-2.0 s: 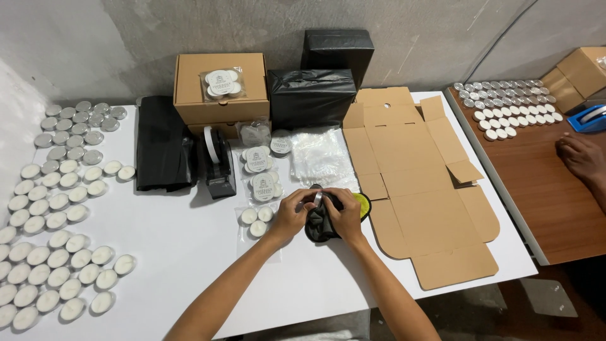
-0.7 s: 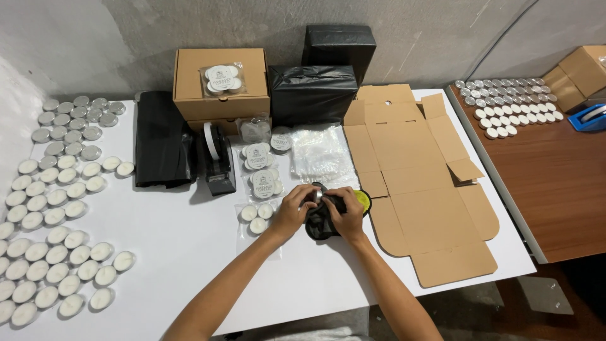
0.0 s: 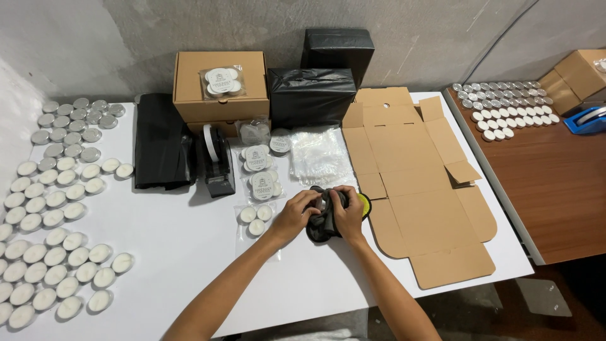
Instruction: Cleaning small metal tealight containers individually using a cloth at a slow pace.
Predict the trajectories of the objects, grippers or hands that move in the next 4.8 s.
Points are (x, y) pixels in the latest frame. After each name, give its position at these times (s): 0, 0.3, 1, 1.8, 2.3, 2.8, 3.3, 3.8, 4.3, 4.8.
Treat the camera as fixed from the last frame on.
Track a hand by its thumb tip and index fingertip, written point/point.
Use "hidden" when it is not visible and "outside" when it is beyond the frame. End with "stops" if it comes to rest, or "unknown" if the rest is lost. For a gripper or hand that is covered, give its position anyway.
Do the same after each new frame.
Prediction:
left hand: (321, 209)/(322, 195) (317, 201)/(317, 189) (315, 198)/(315, 187) (319, 203)/(318, 192) (317, 203)/(318, 193) (314, 198)/(314, 186) (317, 200)/(318, 190) (320, 204)/(319, 193) (319, 204)/(320, 191) (313, 199)/(312, 189)
right hand: (333, 191)/(335, 189) (322, 198)/(319, 194) (317, 204)/(315, 203) (325, 195)/(323, 193) (325, 195)/(322, 194) (316, 206)/(316, 204) (324, 195)/(326, 191) (328, 193)/(327, 191) (327, 193)/(326, 189) (324, 203)/(324, 184)

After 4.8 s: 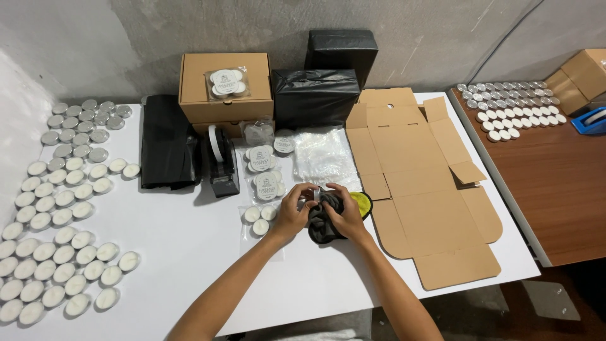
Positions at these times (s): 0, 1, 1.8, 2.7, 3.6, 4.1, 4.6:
left hand: (317, 199)/(316, 189) (321, 203)/(322, 190) (320, 199)/(320, 189) (321, 204)/(321, 192) (317, 199)/(309, 175) (323, 205)/(307, 175) (269, 178)/(274, 175)
right hand: (327, 203)/(327, 184) (328, 196)/(332, 192) (327, 205)/(326, 197) (326, 196)/(322, 191) (327, 201)/(324, 186) (321, 204)/(320, 189) (318, 206)/(323, 191)

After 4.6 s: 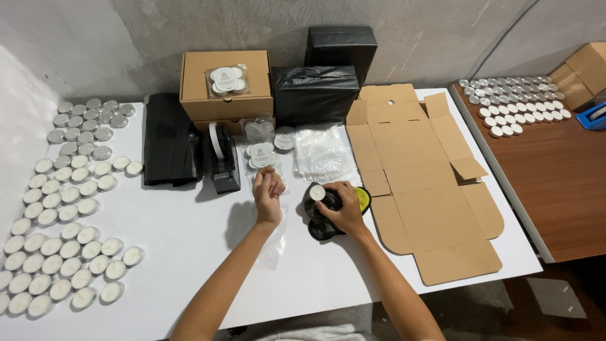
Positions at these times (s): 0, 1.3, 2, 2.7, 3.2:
white tealight in metal cup: (317, 192) (291, 242) (268, 253) (281, 235) (279, 231)
left hand: (268, 174)/(273, 171) (260, 253)/(258, 252) (261, 247)/(257, 242) (271, 251)/(268, 248) (265, 250)/(263, 249)
right hand: (317, 202)/(322, 187) (292, 251)/(296, 237) (270, 260)/(276, 246) (283, 243)/(288, 230) (266, 264)/(279, 236)

